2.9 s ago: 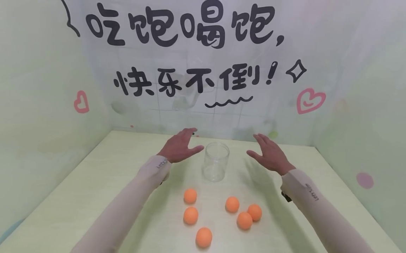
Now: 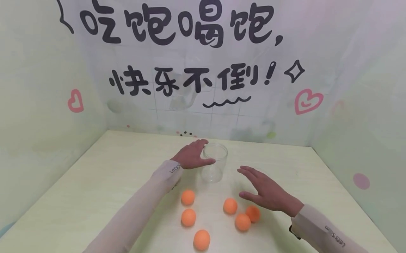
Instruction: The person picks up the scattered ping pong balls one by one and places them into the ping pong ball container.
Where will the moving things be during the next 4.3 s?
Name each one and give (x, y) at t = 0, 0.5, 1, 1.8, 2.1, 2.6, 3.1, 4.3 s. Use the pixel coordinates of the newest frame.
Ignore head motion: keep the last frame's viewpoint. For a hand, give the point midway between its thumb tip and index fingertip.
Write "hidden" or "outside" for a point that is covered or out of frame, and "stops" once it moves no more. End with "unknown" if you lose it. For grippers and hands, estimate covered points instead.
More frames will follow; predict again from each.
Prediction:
orange ping pong ball: (253, 214) (253, 214) (253, 214) (253, 214) (253, 214) (253, 214) (253, 215) (252, 194)
right hand: (233, 182) (234, 182) (235, 192) (242, 212) (243, 214) (243, 219) (243, 220) (244, 196)

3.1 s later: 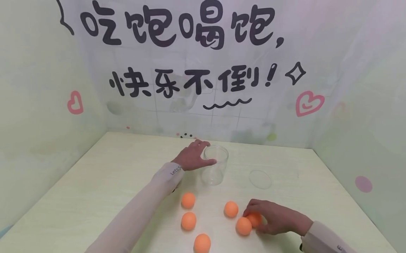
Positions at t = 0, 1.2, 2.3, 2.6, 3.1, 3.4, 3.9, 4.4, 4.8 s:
orange ping pong ball: (254, 219) (253, 197) (245, 152) (240, 142) (230, 133) (224, 134) (220, 136) (217, 144) (215, 169)
right hand: (244, 224) (245, 200) (237, 155) (231, 146) (222, 136) (217, 137) (213, 139) (212, 141) (213, 142)

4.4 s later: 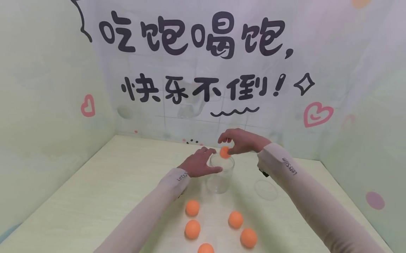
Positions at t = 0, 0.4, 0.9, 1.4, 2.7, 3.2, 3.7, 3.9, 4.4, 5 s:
orange ping pong ball: (225, 152) (223, 178) stops
right hand: (219, 148) (220, 149) (221, 150) (218, 161) (225, 213) (224, 219) (227, 221) stops

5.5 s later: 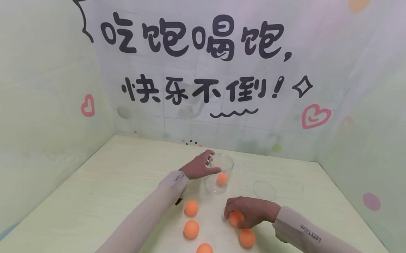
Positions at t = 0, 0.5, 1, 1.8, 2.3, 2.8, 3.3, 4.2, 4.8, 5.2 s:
orange ping pong ball: (236, 219) (236, 216) (237, 216) (240, 191) (246, 168) (245, 146) (240, 144) (223, 150) (224, 151) (213, 181)
right hand: (227, 223) (228, 220) (228, 220) (230, 194) (236, 170) (235, 148) (230, 146) (215, 152) stops

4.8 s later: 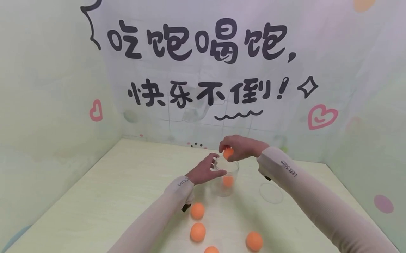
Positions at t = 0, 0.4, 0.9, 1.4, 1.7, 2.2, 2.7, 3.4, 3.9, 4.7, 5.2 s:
orange ping pong ball: (229, 153) (218, 184) stops
right hand: (220, 155) (220, 156) (224, 159) (227, 160) (228, 163) (233, 176) (232, 185) (235, 204) (236, 223) (243, 246) (247, 245)

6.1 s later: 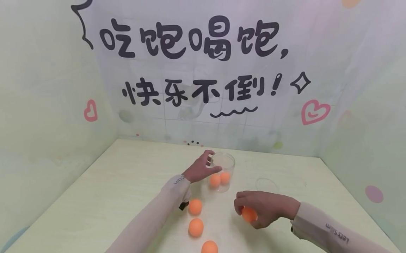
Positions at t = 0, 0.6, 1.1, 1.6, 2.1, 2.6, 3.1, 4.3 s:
orange ping pong ball: (249, 214) (249, 200) (242, 173) (232, 149) (229, 141) (228, 140) (219, 163) (219, 163)
right hand: (242, 218) (241, 203) (234, 177) (225, 153) (222, 144) (221, 143) (221, 146) (224, 151)

